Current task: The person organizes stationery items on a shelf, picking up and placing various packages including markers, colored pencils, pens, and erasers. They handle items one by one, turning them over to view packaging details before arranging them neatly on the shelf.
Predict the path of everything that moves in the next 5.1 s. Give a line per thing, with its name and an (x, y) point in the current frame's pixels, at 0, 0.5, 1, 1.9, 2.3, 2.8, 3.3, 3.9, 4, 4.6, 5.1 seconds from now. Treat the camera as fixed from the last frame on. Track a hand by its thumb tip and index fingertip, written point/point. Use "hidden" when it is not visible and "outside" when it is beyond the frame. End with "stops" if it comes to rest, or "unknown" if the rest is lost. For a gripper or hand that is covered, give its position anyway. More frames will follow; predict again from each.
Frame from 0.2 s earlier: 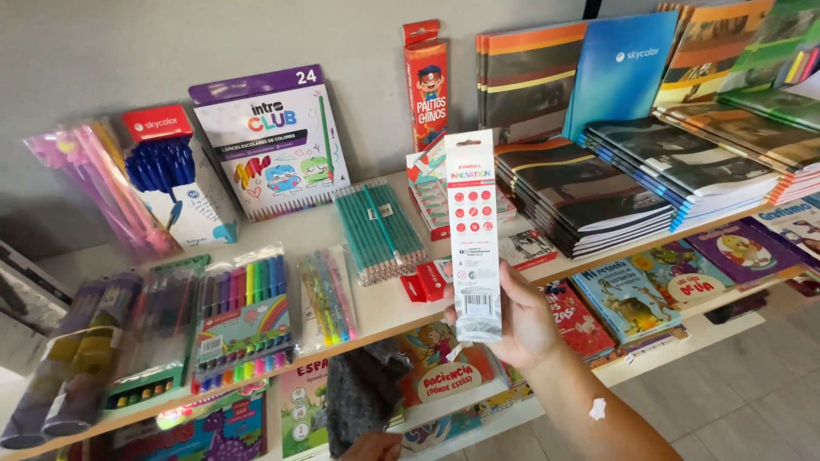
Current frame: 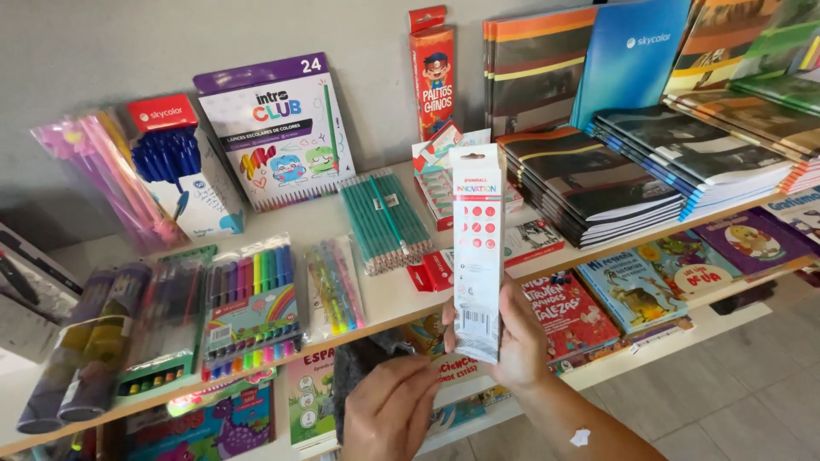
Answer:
white Innovation pencil box: (478, 251) (519, 285) (549, 300) (546, 293) (553, 294) (553, 298) (569, 301) (577, 306) (579, 306) (577, 307) (570, 307)
left hand: (443, 387)/(436, 370) (504, 379)/(497, 368) (527, 385)/(528, 375) (529, 381)/(523, 364) (533, 378)/(529, 372) (523, 372)/(519, 374) (543, 382)/(532, 370) (535, 378)/(534, 382) (534, 376)/(534, 384) (531, 381)/(524, 388) (517, 379)/(515, 384)
right hand: (504, 291)/(465, 268) (523, 342)/(503, 293) (557, 351)/(522, 311) (556, 341)/(526, 306) (557, 341)/(530, 298) (555, 345)/(528, 307) (566, 349)/(539, 303) (573, 356)/(551, 310) stops

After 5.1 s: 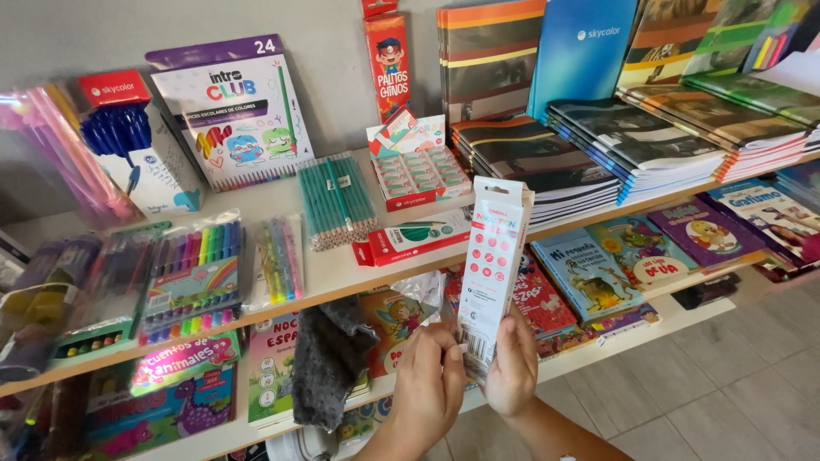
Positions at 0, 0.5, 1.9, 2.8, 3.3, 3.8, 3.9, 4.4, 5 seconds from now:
white Innovation pencil box: (492, 274) (492, 272) (565, 204) (538, 154) (550, 161) stops
red Skycolor pencil box: (432, 234) (432, 234) (432, 234) (436, 241) (438, 283) (430, 265) (427, 266) (397, 289) (396, 307)
left hand: (452, 348)/(452, 353) (444, 347)/(446, 351) (532, 442)/(557, 415) (423, 273)/(410, 238) (382, 260)/(385, 268) (442, 309)/(419, 291) (442, 315)/(417, 298) (408, 355)/(385, 302) (394, 331)/(389, 302)
right hand: (509, 323)/(491, 282) (508, 320)/(486, 280) (568, 263)/(556, 215) (509, 195)/(522, 156) (454, 303)/(421, 272) (478, 288)/(427, 309) (476, 290)/(425, 308) (429, 332)/(461, 263) (429, 343)/(480, 273)

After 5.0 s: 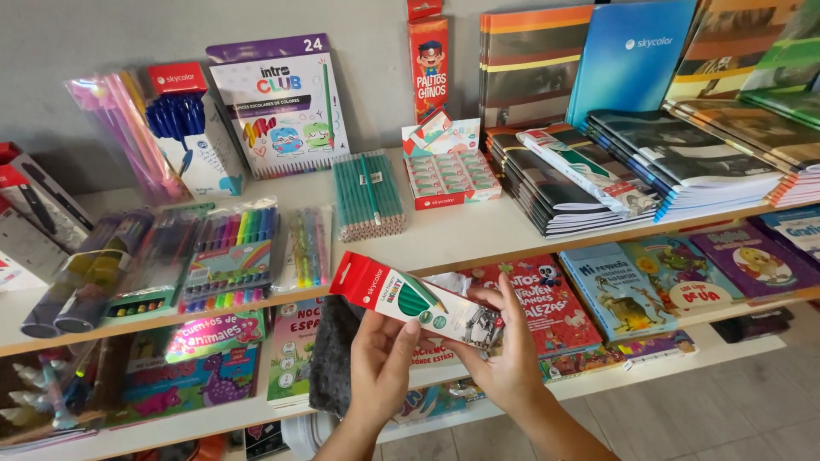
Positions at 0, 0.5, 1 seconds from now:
right hand: (448, 341)/(505, 276) (448, 339)/(499, 279) (452, 335)/(452, 303)

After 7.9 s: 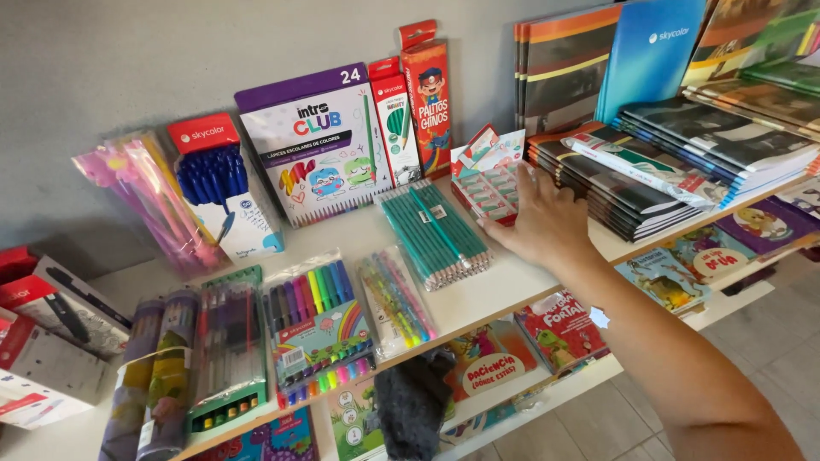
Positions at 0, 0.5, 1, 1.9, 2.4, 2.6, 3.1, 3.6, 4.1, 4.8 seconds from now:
display box of erasers: (493, 183) (520, 204) (540, 237) stops
pack of teal pencils: (432, 233) (432, 233) (432, 233) (432, 233) (425, 239) (428, 238) (430, 242) (443, 256) (445, 259) (430, 260)
right hand: (477, 220)/(523, 168) (501, 245)/(547, 188) (546, 301)/(588, 227) (581, 275)/(606, 217) (565, 298)/(569, 271) (528, 298)/(521, 278) (474, 283)/(469, 268) (493, 302)/(486, 293) (491, 306)/(486, 296) (603, 226)/(613, 199)

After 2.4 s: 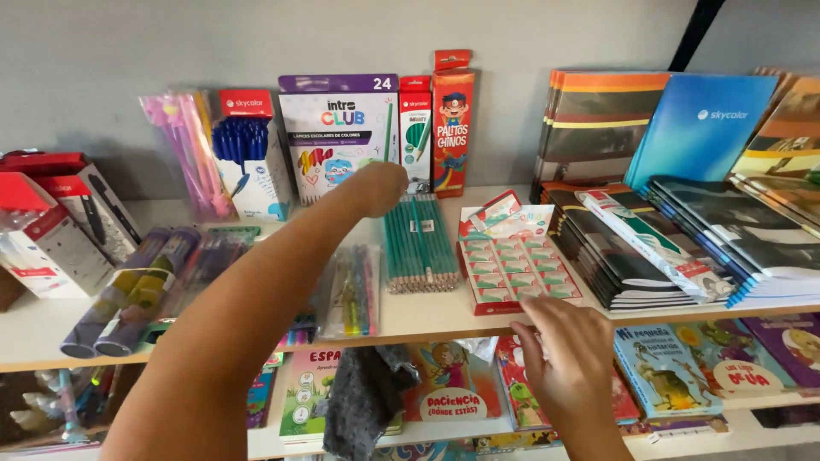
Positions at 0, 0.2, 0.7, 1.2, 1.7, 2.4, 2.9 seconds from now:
white Innovation pencil box: (651, 245) (651, 245) (651, 245) (651, 245) (651, 245) (651, 245) (631, 238)
pack of teal pencils: (419, 243) (423, 244) (419, 246) (426, 262) (427, 265) (415, 263) (415, 263)
left hand: (395, 197)/(392, 203) (397, 210)/(402, 203) (400, 211)/(407, 207) (400, 222)/(411, 214) (394, 222)/(405, 216) (385, 218)/(398, 210) outside/(339, 448)
right hand: (514, 328)/(523, 302) (479, 317)/(477, 295) (437, 290)/(435, 273) (443, 309)/(439, 298) (440, 312)/(438, 301) (570, 269)/(587, 246) (614, 240)/(639, 208)

